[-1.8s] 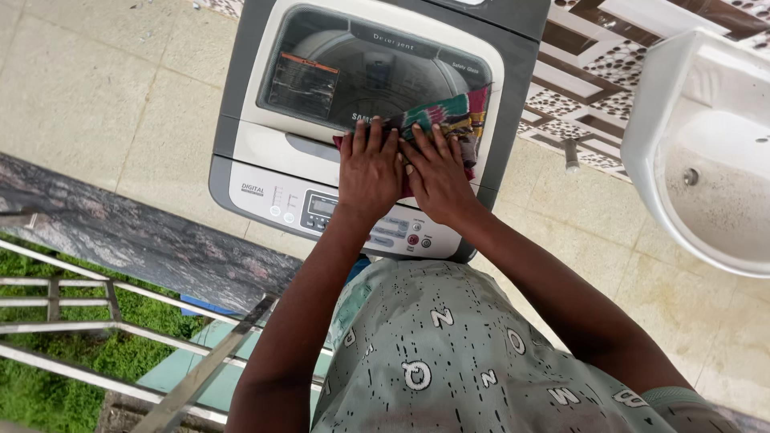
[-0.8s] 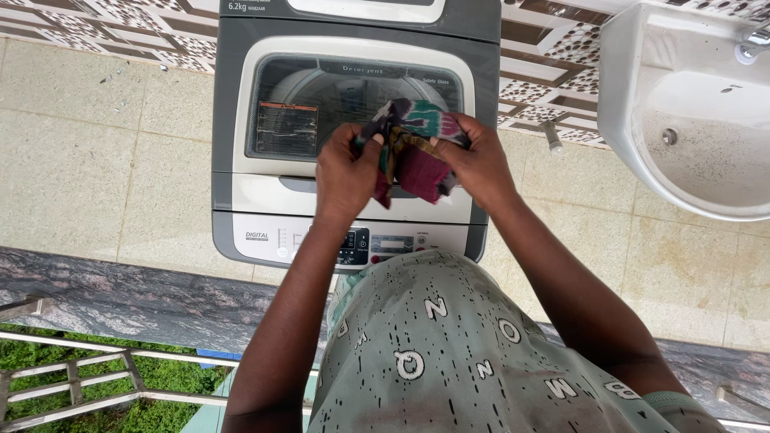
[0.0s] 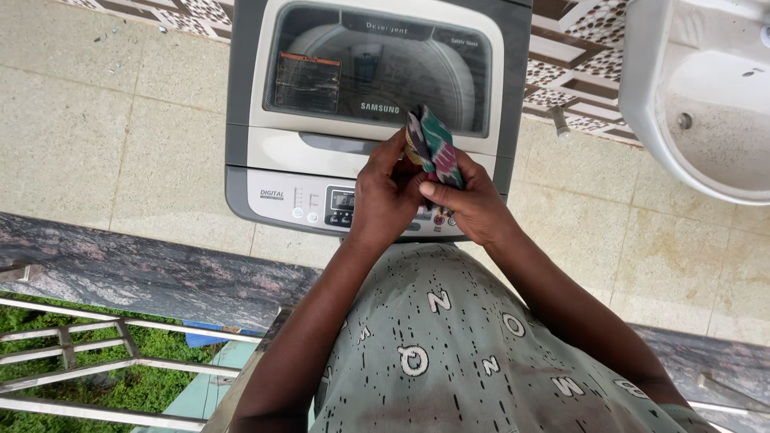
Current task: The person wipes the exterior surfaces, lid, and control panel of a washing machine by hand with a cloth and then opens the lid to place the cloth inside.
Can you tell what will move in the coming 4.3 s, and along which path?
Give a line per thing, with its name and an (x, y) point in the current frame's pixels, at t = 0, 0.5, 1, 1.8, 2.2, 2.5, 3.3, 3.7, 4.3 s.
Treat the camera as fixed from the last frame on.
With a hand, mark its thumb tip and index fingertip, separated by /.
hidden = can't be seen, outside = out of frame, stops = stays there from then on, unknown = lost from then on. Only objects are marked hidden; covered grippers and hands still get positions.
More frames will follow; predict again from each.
maroon and teal patterned cloth: (431, 150) (442, 170) (387, 191) (423, 203) (349, 176) (308, 184) (289, 180) (280, 197) (341, 200)
left hand: (426, 173)/(412, 127) (367, 204)/(345, 161) (339, 187)/(316, 157) (343, 185)/(316, 154) (289, 185)/(259, 150) (252, 167)/(237, 133) (232, 150)/(223, 120) (229, 152)/(225, 121) (254, 169)/(256, 136)
right hand: (429, 185)/(425, 152) (420, 205)/(429, 163) (391, 235)/(380, 206) (420, 239)/(406, 214) (323, 218)/(327, 177) (297, 225)/(289, 195) (276, 219)/(263, 189) (271, 231)/(257, 199) (324, 227)/(326, 199)

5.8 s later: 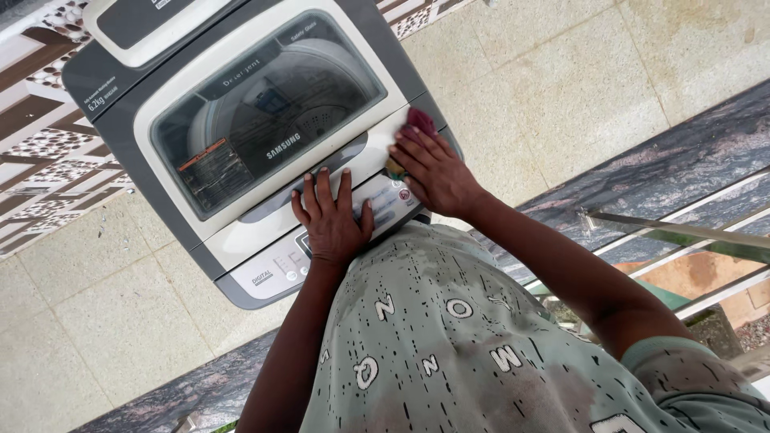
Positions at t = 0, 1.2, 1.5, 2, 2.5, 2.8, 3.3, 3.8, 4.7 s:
maroon and teal patterned cloth: (411, 138) (416, 116) (417, 99) (418, 86) (379, 59) (387, 35) (383, 30) (355, 45) (328, 69)
left hand: (365, 201)/(343, 171) (364, 199)/(347, 177) (364, 197)/(348, 176) (362, 194)/(340, 172) (399, 129)/(375, 107) (399, 131)/(373, 112) (397, 127)/(371, 114) stops
right hand: (409, 174)/(400, 138) (419, 140)/(414, 104) (410, 134)/(405, 97) (412, 127)/(407, 88) (389, 102)/(368, 74) (394, 77)/(373, 54) (396, 66)/(374, 43) (364, 79)/(336, 59) (348, 103)/(320, 85)

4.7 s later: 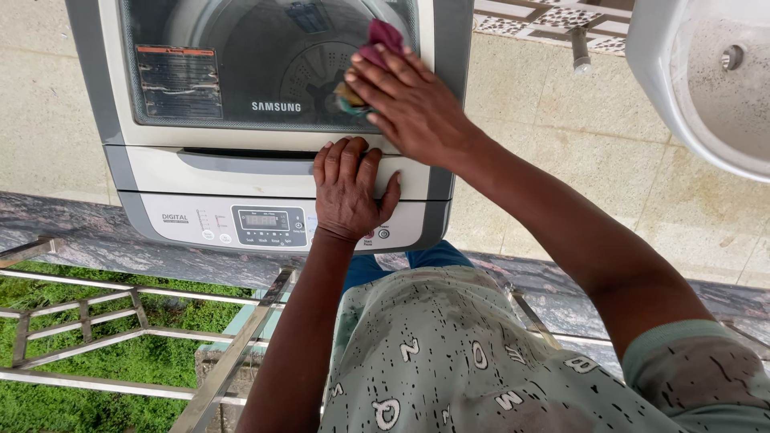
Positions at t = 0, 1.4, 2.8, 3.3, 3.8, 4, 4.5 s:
maroon and teal patterned cloth: (371, 66) outside outside outside outside outside outside
right hand: (368, 117)/(352, 75) outside outside unknown

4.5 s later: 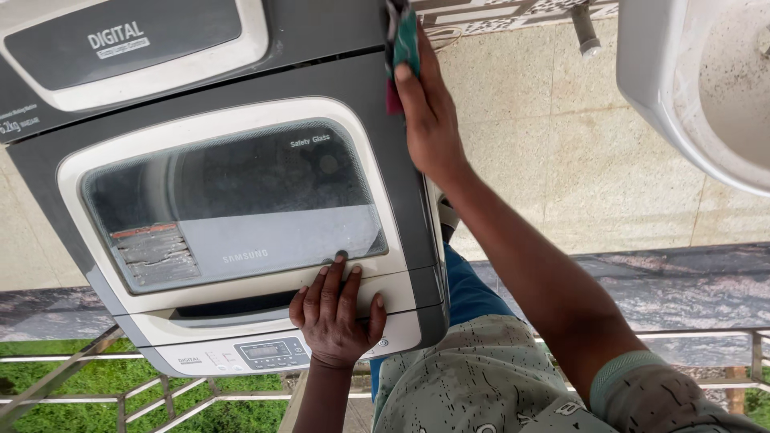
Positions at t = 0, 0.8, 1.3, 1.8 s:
maroon and teal patterned cloth: (402, 54) (404, 74) (407, 81) (435, 147)
right hand: (397, 74)/(405, 22) (416, 79)/(411, 45) (419, 84)/(414, 55) (436, 158)/(431, 121)

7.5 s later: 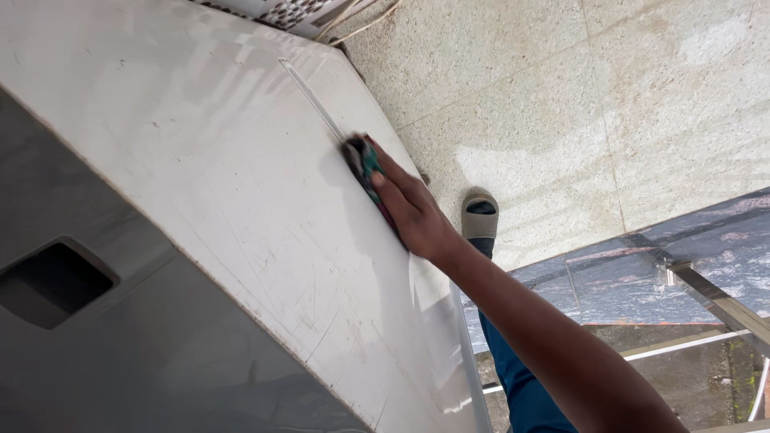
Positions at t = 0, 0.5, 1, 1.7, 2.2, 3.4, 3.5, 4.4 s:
maroon and teal patterned cloth: (367, 174) (314, 314) (493, 391) (426, 371) outside outside outside outside
right hand: (374, 174)/(362, 139) (370, 360)/(312, 275) (537, 404)/(450, 319) (412, 330)/(458, 256) outside outside/(321, 430) outside/(261, 322) outside

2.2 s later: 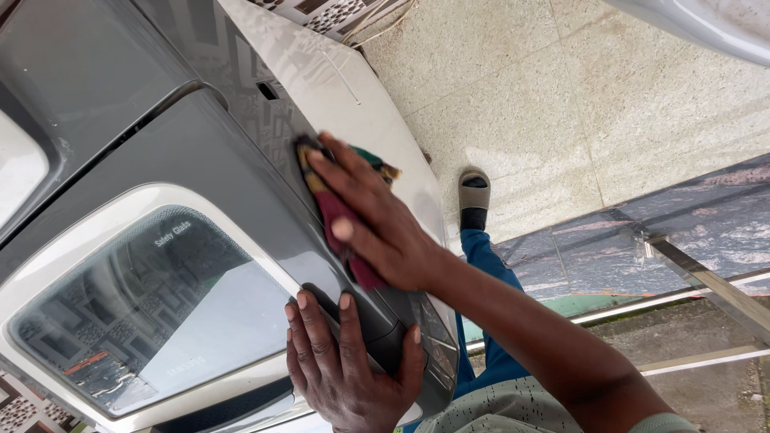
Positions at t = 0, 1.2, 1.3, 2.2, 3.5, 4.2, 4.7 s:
maroon and teal patterned cloth: (343, 207) (352, 227) (329, 183) (394, 288) (461, 340) (441, 278) (362, 140)
left hand: (409, 330)/(342, 296) (411, 331)/(344, 295) (409, 331)/(344, 293) (377, 337)/(346, 292) (412, 328)/(381, 292) (404, 329)/(369, 298) (394, 338)/(355, 307)
right hand: (343, 231)/(324, 163) (354, 236)/(339, 175) (336, 182)/(320, 126) (403, 303)/(385, 252) (471, 346)/(451, 313) (441, 288)/(422, 258) (365, 141)/(349, 113)

